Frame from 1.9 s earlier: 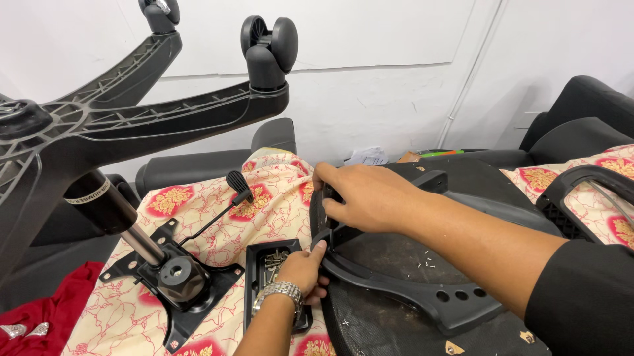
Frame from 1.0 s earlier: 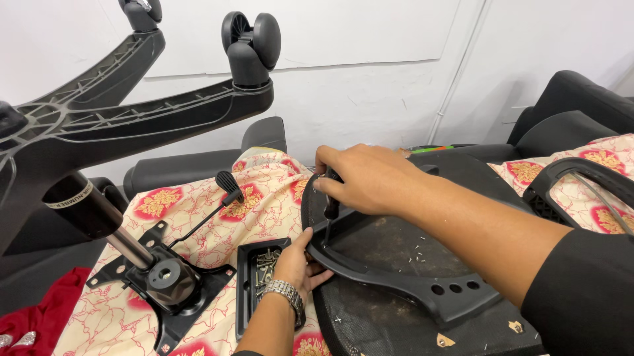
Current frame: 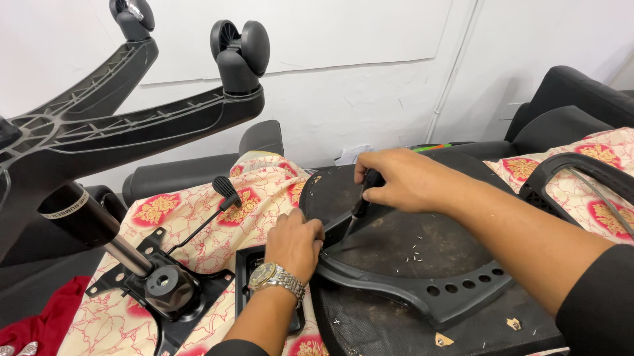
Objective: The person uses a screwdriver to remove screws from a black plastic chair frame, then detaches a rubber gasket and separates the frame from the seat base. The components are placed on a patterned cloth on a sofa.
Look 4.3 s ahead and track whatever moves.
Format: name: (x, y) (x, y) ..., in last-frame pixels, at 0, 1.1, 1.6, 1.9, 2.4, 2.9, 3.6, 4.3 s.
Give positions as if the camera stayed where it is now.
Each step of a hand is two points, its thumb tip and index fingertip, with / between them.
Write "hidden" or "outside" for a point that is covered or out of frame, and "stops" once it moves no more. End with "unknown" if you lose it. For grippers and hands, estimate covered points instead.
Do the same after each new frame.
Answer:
small black-handled screwdriver: (363, 201) (427, 221) (445, 218) stops
black plastic armrest frame: (424, 293) (441, 293) stops
small silver screws: (415, 253) (415, 253) (415, 253) (415, 253) (419, 247) hidden hidden (263, 309)
left hand: (317, 246)/(316, 241) (366, 252)/(363, 254) (405, 247)/(401, 249) (406, 260)/(394, 241) (401, 247)/(398, 248) (407, 254)/(397, 254) (355, 237)/(348, 247) (258, 307)/(250, 315)
right hand: (369, 198)/(364, 181) (446, 225)/(455, 225) (425, 240)/(419, 236) (425, 251)/(418, 242) (431, 250)/(433, 246) (439, 252)/(442, 254) (387, 252)/(388, 252) (269, 313)/(273, 307)

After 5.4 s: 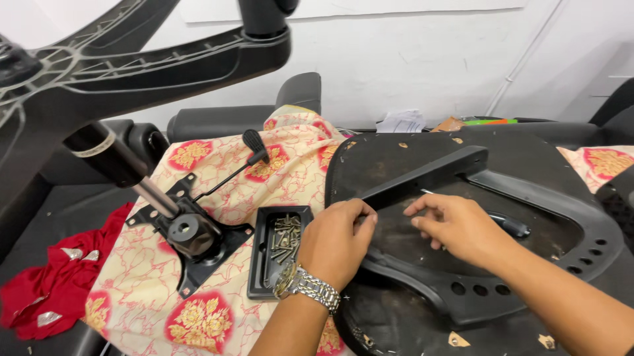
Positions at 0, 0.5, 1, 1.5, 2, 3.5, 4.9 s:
small black-handled screwdriver: (503, 223) (503, 223) (503, 223) (503, 223) (503, 223) (503, 223) (628, 246)
black plastic armrest frame: (461, 294) (461, 294) (461, 294) (461, 294) (461, 294) (461, 294) (506, 166)
left hand: (374, 218)/(368, 219) (436, 251)/(427, 242) (432, 243)/(424, 241) (431, 242)/(422, 241) (390, 212)/(378, 216) (362, 287)/(348, 246) (468, 149)/(455, 172)
right hand: (416, 221)/(410, 217) (448, 250)/(438, 232) (448, 247)/(448, 241) (447, 246)/(447, 240) (434, 226)/(436, 227) (421, 219)/(421, 200) (625, 259)/outside

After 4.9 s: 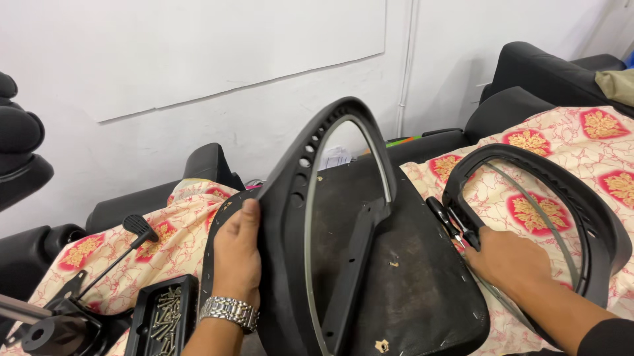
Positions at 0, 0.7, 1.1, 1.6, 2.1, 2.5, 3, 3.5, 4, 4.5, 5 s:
small black-handled screwdriver: (468, 235) (467, 257) stops
long flathead screwdriver: (445, 220) (445, 220) (440, 209) (454, 144) (448, 196) (438, 198) (440, 186) (437, 192) (429, 159) (385, 154) (442, 194)
black plastic armrest frame: (287, 203) (256, 257) (257, 253) (257, 253) (234, 266) (233, 258) (237, 256) (237, 258) (236, 256) stops
grey rubber gasket strip: (310, 203) (272, 227) (276, 219) (278, 213) (264, 228) (261, 225) (267, 222) (266, 224) (267, 222) (270, 222) (274, 221)
left hand: (249, 196)/(272, 213) (239, 250)/(233, 259) (354, 265)/(330, 259) (366, 295)/(349, 285) (349, 264)/(330, 254) (369, 252)/(344, 220) (372, 262)/(345, 219) (370, 262)/(344, 224) (371, 265)/(345, 224) stops
right hand: (466, 248)/(487, 248) (452, 230)/(457, 223) (444, 222)/(457, 228) (447, 144)/(449, 146) (455, 181)/(453, 190) (454, 177)/(447, 185) (451, 167)/(451, 175) (443, 175)/(443, 190) (422, 145)/(431, 162) (375, 151)/(390, 163) (446, 178)/(445, 191)

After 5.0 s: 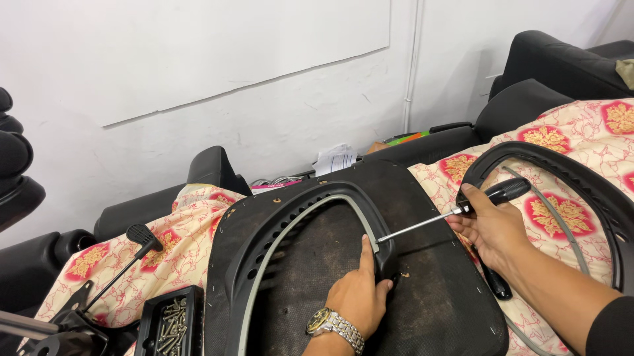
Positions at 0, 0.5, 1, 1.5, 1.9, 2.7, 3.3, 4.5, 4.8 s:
long flathead screwdriver: (463, 208) (440, 172) (421, 166) (448, 196) (466, 235) (421, 225) (455, 219) (330, 179) (414, 177)
black plastic armrest frame: (243, 274) (241, 275) (241, 277) (234, 264) (230, 260) (226, 267) (225, 263) stops
grey rubber gasket strip: (278, 237) (276, 237) (275, 239) (271, 235) (263, 241) (260, 245) (261, 243) stops
left hand: (388, 287)/(357, 238) (387, 287)/(357, 238) (386, 289)/(357, 240) (368, 302)/(353, 248) (366, 320)/(346, 265) (364, 272)/(351, 279) (361, 266)/(349, 274) (365, 260)/(350, 263) (359, 255)/(349, 262)
right hand: (464, 186)/(463, 200) (424, 151)/(429, 165) (410, 150)/(411, 162) (437, 188)/(433, 202) (445, 224)/(440, 240) (383, 225)/(392, 246) (436, 211)/(431, 229) (329, 196)/(340, 208) (397, 179)/(399, 194)

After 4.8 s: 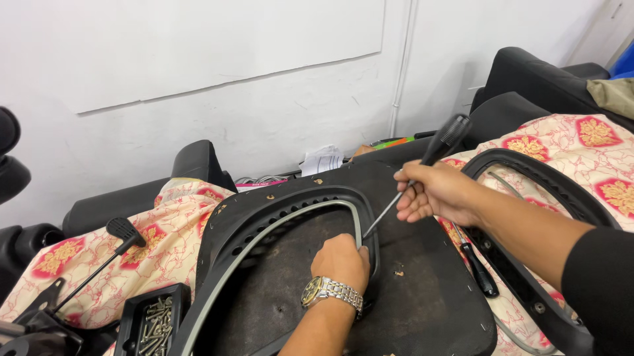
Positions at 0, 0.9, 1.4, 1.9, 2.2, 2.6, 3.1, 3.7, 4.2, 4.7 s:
long flathead screwdriver: (419, 172) (419, 184) (426, 175) (407, 197) (425, 175) (452, 217) (432, 199) (439, 203) (463, 195) (455, 226)
black plastic armrest frame: (229, 250) (231, 252) (230, 254) (231, 257) (230, 251) (234, 252) (233, 249) (235, 246) (325, 197) (312, 196)
grey rubber gasket strip: (263, 232) (264, 234) (263, 236) (262, 239) (264, 234) (266, 234) (264, 231) (266, 229) (346, 216) (332, 223)
left hand: (364, 249)/(353, 256) (365, 246)/(359, 250) (362, 244)/(357, 251) (358, 241)/(355, 249) (361, 238)/(356, 248) (364, 239)/(356, 251) (366, 239)/(351, 242) (367, 238)/(358, 229) (364, 310)/(371, 294) (337, 306)/(334, 293)
right hand: (402, 174)/(404, 189) (389, 190)/(396, 208) (406, 172)/(406, 188) (386, 203)/(393, 219) (400, 177)/(402, 193) (435, 208)/(430, 222) (407, 195)/(409, 213) (418, 194)/(414, 211) (444, 185)/(440, 204) (432, 223)/(433, 240)

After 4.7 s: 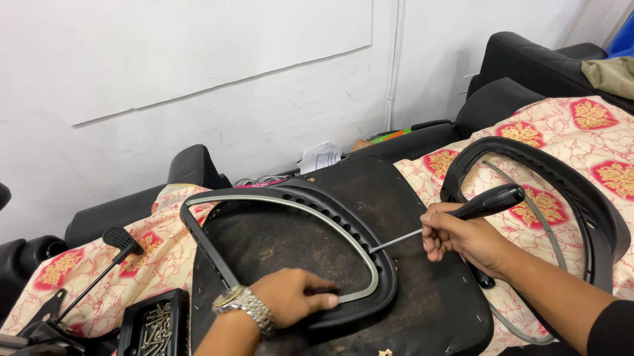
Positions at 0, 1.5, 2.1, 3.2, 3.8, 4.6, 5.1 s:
long flathead screwdriver: (451, 219) (418, 216) (422, 218) (408, 251) (428, 238) (462, 217) (462, 217)
black plastic armrest frame: (305, 195) (333, 210) (333, 227) (338, 222) (338, 222) (338, 222) (335, 236)
grey rubber gasket strip: (328, 221) (349, 245) (320, 268) (359, 210) (459, 218) (578, 188) (557, 226)
left hand: (334, 302)/(332, 290) outside/(359, 329) outside/(287, 347) (369, 218)/(369, 236) (451, 228)/(439, 227) (452, 223)/(459, 183) (358, 287)/(306, 246)
right hand: (427, 217)/(429, 234) (399, 213)/(397, 226) (411, 209)/(406, 223) (410, 275)/(390, 256) (418, 295)/(400, 273) (581, 198)/(576, 185) (573, 242)/(570, 232)

